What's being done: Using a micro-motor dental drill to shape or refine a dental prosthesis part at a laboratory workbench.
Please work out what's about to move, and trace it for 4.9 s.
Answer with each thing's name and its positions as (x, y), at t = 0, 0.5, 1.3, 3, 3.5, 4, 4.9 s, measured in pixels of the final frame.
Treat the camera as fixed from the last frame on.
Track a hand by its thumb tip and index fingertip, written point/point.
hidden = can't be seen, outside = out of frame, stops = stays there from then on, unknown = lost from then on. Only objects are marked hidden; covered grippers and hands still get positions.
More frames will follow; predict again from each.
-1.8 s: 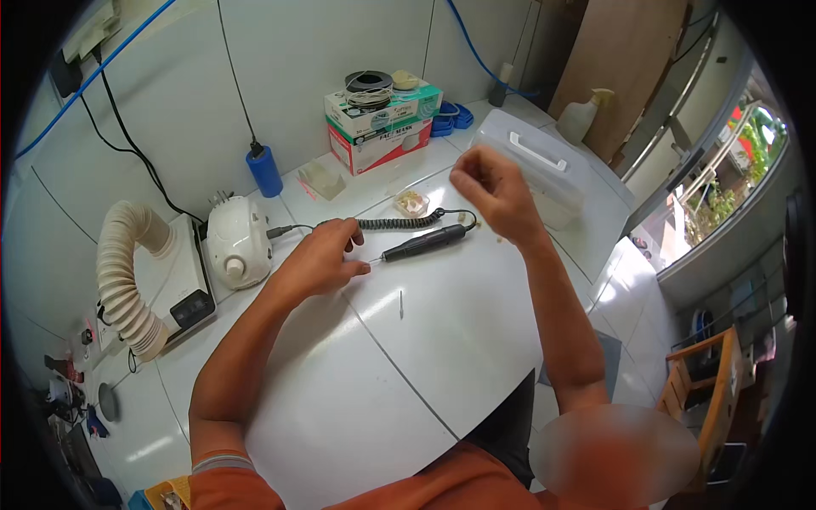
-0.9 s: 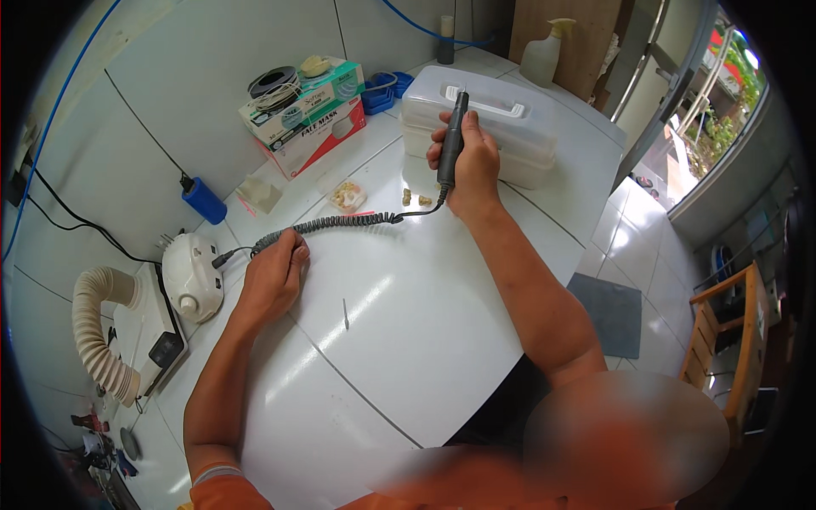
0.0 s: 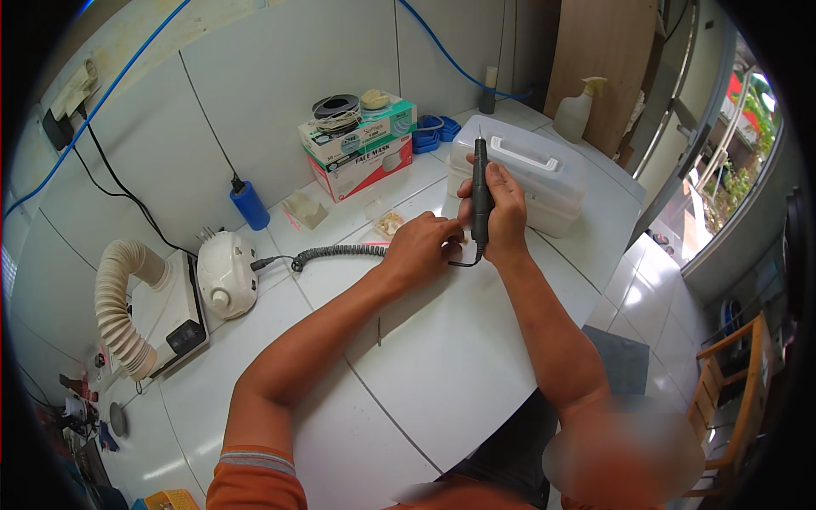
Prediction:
black micro-motor drill handpiece with coiled cord: (481, 194) (471, 198) (468, 204) hidden (433, 192) (316, 343) (348, 343)
left hand: (455, 253)/(459, 241) (374, 219)/(380, 214) (383, 213)/(386, 211) (392, 228)/(387, 223) (348, 245)/(340, 243) (261, 341)/(261, 340) (292, 372)/(283, 362)
right hand: (495, 163)/(469, 157) (483, 167)/(460, 165) (470, 171)/(456, 179) unknown

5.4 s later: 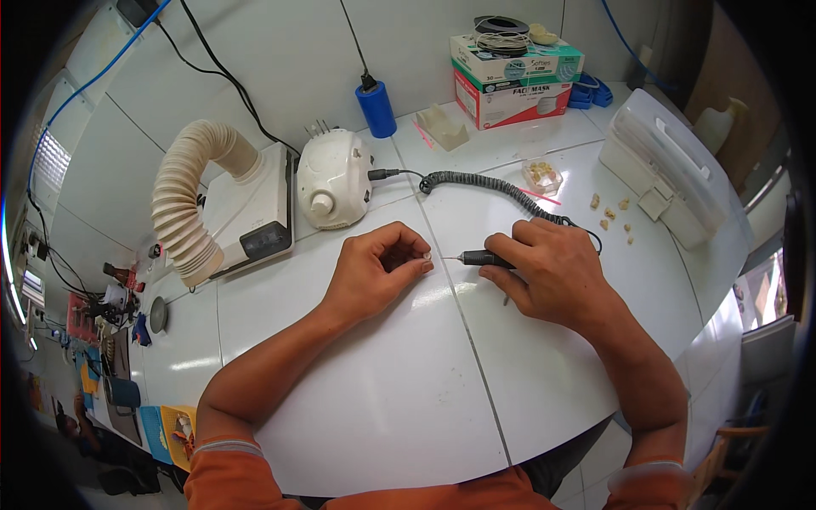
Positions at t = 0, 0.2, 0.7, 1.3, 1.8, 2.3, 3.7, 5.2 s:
black micro-motor drill handpiece with coiled cord: (492, 259) (489, 259) (478, 266) (471, 270) (466, 273) (458, 275) stops
small dental crown piece: (427, 256) (428, 265) (428, 272) (428, 275) (420, 278) (414, 280) (415, 278) (407, 269)
left hand: (425, 265)/(422, 255) (425, 275)/(423, 266) (425, 279)/(422, 269) (420, 283)/(423, 273) (414, 285)/(419, 274) (408, 284)/(411, 275) (409, 284)/(409, 275) (407, 269)/(404, 266)
right hand: (488, 272)/(502, 256) (486, 273)/(499, 256) (481, 280)/(491, 263) (476, 286)/(486, 268) (478, 287)/(494, 275) (473, 287)/(486, 277) (487, 286)/(488, 280) (467, 287)/(482, 275)

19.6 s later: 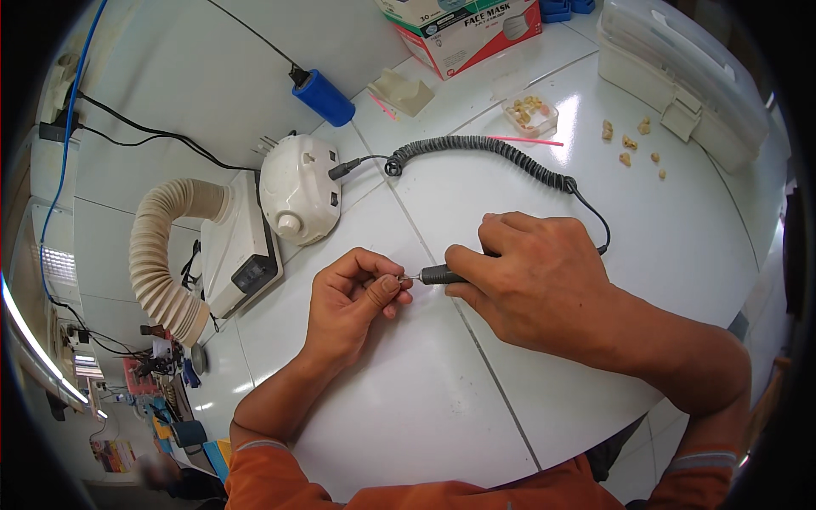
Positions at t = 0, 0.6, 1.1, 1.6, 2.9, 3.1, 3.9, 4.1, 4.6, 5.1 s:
left hand: (395, 274)/(395, 271) (392, 274)/(389, 271) (394, 275)/(389, 272) (387, 273)/(385, 269) (393, 273)/(395, 273) (390, 270)/(397, 275) (389, 266)/(392, 287) (390, 266)/(393, 289) (390, 268)/(397, 288) (392, 270)/(399, 285)

